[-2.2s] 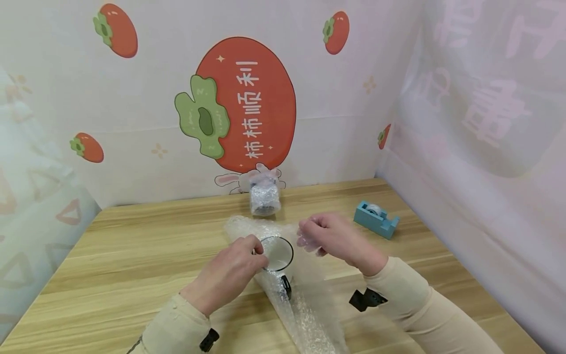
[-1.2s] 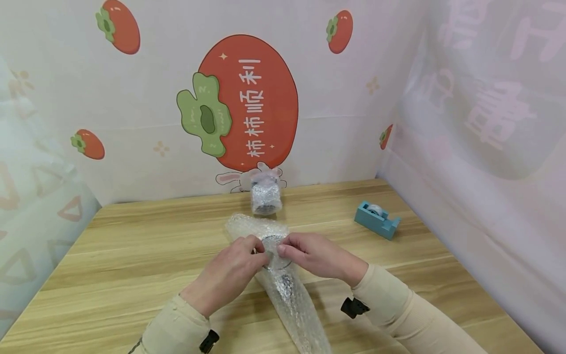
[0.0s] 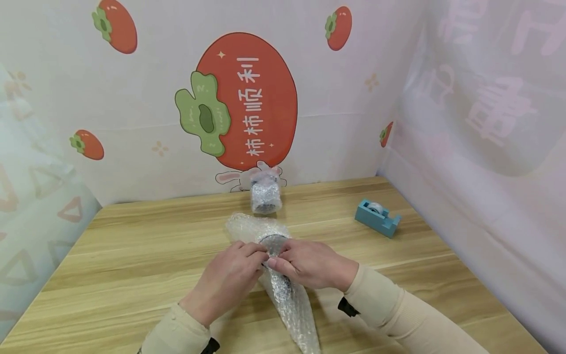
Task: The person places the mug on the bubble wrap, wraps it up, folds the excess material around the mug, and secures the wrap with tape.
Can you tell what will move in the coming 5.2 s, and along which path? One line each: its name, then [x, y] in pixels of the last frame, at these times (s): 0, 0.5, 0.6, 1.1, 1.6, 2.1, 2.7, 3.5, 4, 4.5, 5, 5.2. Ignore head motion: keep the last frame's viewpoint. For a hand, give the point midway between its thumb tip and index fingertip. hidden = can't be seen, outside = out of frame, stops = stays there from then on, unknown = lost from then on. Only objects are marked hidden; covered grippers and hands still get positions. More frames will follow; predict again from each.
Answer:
bubble wrap sheet: [279, 279] [279, 280] [279, 280] [279, 277] [280, 275] [279, 275] [279, 272] [277, 264] stops
right hand: [271, 270] [268, 270] [268, 268] [296, 266] [288, 319] [287, 343] [303, 318] [284, 266] [274, 264] [278, 259] stops

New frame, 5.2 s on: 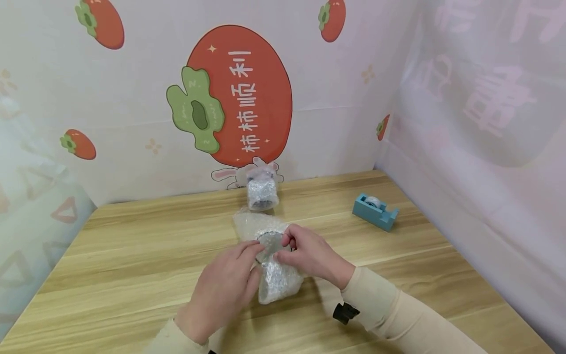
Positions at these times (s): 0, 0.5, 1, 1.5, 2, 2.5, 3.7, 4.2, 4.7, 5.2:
white mug with black rim and handle: [273, 254] [271, 250] [270, 250] [264, 255] [256, 288] [256, 296] stops
bubble wrap sheet: [274, 262] [270, 250] [269, 250] [263, 253] [261, 278] [264, 285] stops
left hand: [259, 259] [282, 285] [280, 282] [268, 282] [257, 327] [253, 336] [250, 340] [252, 340] [252, 340] [250, 336]
right hand: [276, 253] [277, 252] [279, 251] [273, 260] [284, 259] [292, 278] [272, 242] [268, 268] [269, 254] [263, 247]

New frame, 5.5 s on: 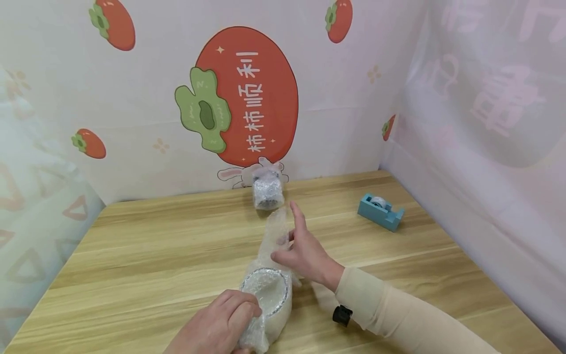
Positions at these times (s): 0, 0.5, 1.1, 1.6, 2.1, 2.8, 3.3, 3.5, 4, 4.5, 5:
white mug with black rim and handle: [267, 296] [268, 290] [270, 288] [271, 288] [273, 285] hidden hidden hidden hidden hidden hidden
bubble wrap sheet: [269, 284] [270, 283] [270, 288] [271, 288] [273, 285] [276, 281] [284, 267] [287, 264] [288, 259] stops
left hand: [256, 332] [250, 320] [261, 311] [264, 305] [269, 300] [276, 285] [282, 271] [285, 267] stops
right hand: [277, 228] [277, 244] [265, 286] [267, 287] [272, 292] [277, 292] [287, 274] [292, 270] [295, 268] [336, 229] [393, 205]

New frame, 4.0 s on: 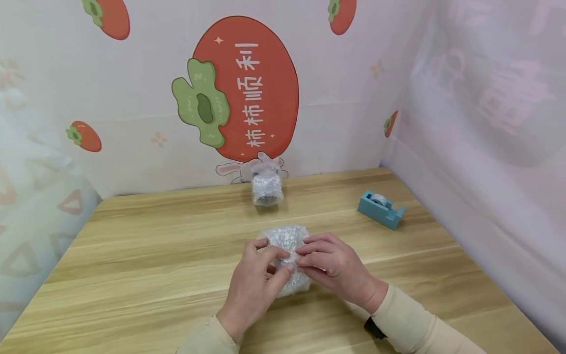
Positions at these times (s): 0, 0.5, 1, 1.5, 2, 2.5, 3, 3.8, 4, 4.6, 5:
right hand: [294, 268] [336, 227] [394, 203] [387, 209] [390, 208] [394, 206] [397, 207] [398, 216] stops

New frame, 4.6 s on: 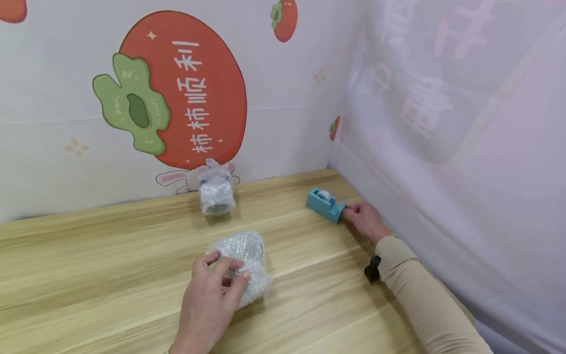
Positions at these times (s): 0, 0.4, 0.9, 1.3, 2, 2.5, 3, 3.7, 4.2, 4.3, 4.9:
strip of clear tape: hidden hidden [346, 210] [348, 196] [286, 217] [247, 254] [245, 258] [248, 263] [252, 264] stops
right hand: [346, 215] [346, 214] [351, 216] [349, 202] [289, 228] [246, 258] [243, 264] [249, 271] [259, 266] [260, 266] [256, 272]

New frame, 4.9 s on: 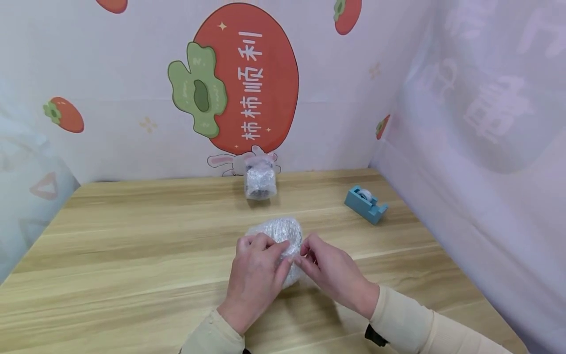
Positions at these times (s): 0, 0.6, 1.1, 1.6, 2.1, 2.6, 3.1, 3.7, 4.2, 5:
bubble wrap sheet: [279, 250] [279, 250] [279, 251] [280, 250] [279, 250] [278, 251] [279, 253] [276, 250] [287, 246] [303, 187]
left hand: [287, 252] [288, 254] [285, 253] [284, 252] [282, 248] [269, 264] [267, 271] [258, 282] [254, 299] [248, 308]
right hand: [295, 258] [286, 256] [286, 259] [285, 258] [285, 258] [284, 256] [281, 246] [266, 235] [283, 228] [302, 175]

